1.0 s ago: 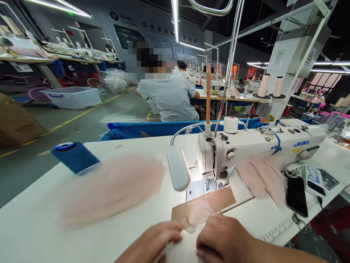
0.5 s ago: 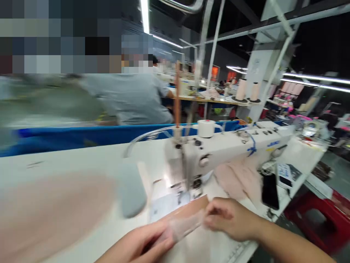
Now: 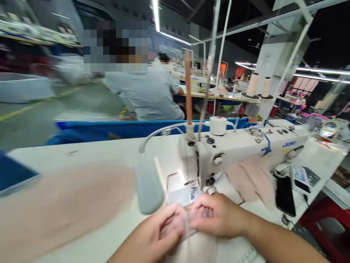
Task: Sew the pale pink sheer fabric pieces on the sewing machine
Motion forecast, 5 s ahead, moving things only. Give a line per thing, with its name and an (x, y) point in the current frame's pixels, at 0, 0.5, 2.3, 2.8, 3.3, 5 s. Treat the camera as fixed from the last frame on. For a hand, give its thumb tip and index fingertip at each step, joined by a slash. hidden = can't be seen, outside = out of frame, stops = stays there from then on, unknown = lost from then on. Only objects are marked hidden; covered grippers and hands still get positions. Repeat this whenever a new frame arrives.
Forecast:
pale pink sheer fabric piece: (194, 240) (190, 245) (190, 249) (189, 251) (190, 249) (192, 248)
right hand: (186, 234)/(188, 221) (193, 226)/(195, 224) (191, 224)/(190, 220) (194, 222)/(194, 226) (191, 226)/(190, 219) (192, 218)/(192, 220)

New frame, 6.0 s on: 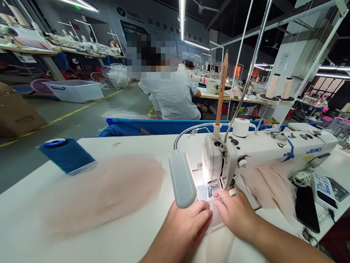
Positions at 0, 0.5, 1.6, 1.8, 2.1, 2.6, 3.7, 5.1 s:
pale pink sheer fabric piece: (215, 232) (217, 231) (212, 229) (213, 208) (211, 198) (211, 203) (214, 217) (213, 212)
left hand: (205, 212)/(209, 222) (202, 213)/(209, 218) (199, 246)/(208, 230) (204, 208)/(213, 210) (201, 207)/(210, 209) (214, 202)/(212, 218) (201, 210)/(211, 217) (202, 212)/(210, 218)
right hand: (219, 202)/(214, 202) (221, 206)/(213, 211) (218, 237)/(218, 229) (223, 204)/(219, 211) (222, 196)/(219, 203) (224, 200)/(220, 205) (224, 216)/(220, 214) (223, 215)/(219, 218)

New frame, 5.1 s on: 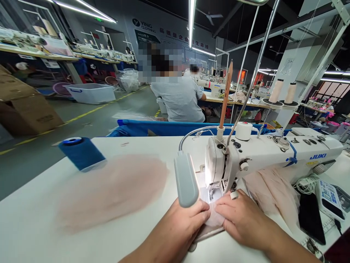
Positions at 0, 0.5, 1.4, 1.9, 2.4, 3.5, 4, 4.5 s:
pale pink sheer fabric piece: (214, 216) (213, 213) (214, 200) (210, 218) (213, 218) (213, 221) (213, 221) (211, 222)
left hand: (203, 215)/(211, 221) (202, 215)/(210, 221) (202, 207)/(210, 207) (210, 232)/(198, 232) (201, 215)/(208, 224) (202, 219)/(209, 224) (201, 216)/(211, 218) (197, 225)/(211, 219)
right hand: (224, 219)/(220, 222) (225, 216)/(220, 220) (225, 201)/(221, 204) (225, 216)/(211, 214) (226, 216)/(218, 221) (220, 222)/(220, 225) (218, 219)/(220, 221) (214, 241)/(217, 228)

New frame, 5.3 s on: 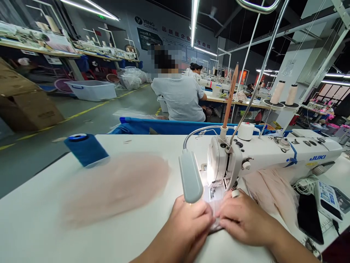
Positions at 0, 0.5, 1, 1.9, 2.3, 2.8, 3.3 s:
pale pink sheer fabric piece: (215, 213) (215, 212) (213, 211) (207, 196) (197, 212) (193, 237) (199, 230)
left hand: (205, 220)/(209, 233) (205, 215)/(209, 229) (201, 222)/(210, 232) (198, 201)/(205, 194) (192, 217)/(188, 231) (189, 203)/(187, 216) (192, 206)/(193, 218)
right hand: (220, 220)/(222, 229) (222, 215)/(226, 223) (223, 219)/(220, 227) (223, 206)/(215, 204) (203, 244)/(189, 244) outside (204, 252)/(213, 250)

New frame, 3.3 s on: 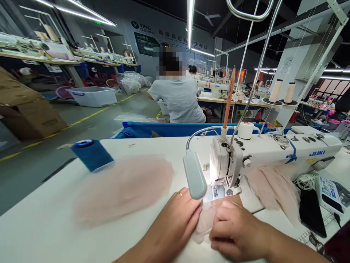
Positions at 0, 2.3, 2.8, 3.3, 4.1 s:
pale pink sheer fabric piece: (205, 226) (216, 230) (226, 256) (220, 232) (222, 223)
left hand: (196, 205)/(198, 216) (202, 211)/(212, 219) unknown
right hand: (210, 247)/(218, 245) (218, 213)/(214, 215) (226, 258)/(233, 252) (221, 204)/(222, 205) (226, 202)/(217, 204)

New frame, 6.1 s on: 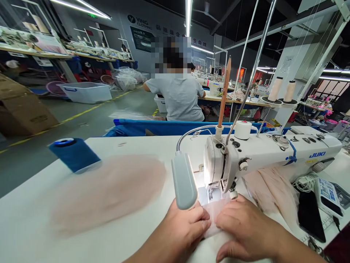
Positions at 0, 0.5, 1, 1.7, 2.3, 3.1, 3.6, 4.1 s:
pale pink sheer fabric piece: (212, 223) (211, 220) (210, 220) (207, 218) (208, 205) (212, 217) (208, 218) (208, 218)
left hand: (204, 221)/(208, 232) (203, 213)/(210, 220) (205, 210)/(208, 222) (201, 205)/(205, 210) (195, 207)/(200, 206) (199, 229)/(204, 230) (200, 227)/(209, 210) (197, 222)/(208, 205)
right hand: outside/(221, 236) (211, 244)/(222, 227) (209, 242)/(215, 222) (211, 225)/(217, 215) (215, 223)/(213, 213) (224, 224)/(215, 226) (224, 227)/(214, 227) (223, 224)/(214, 226)

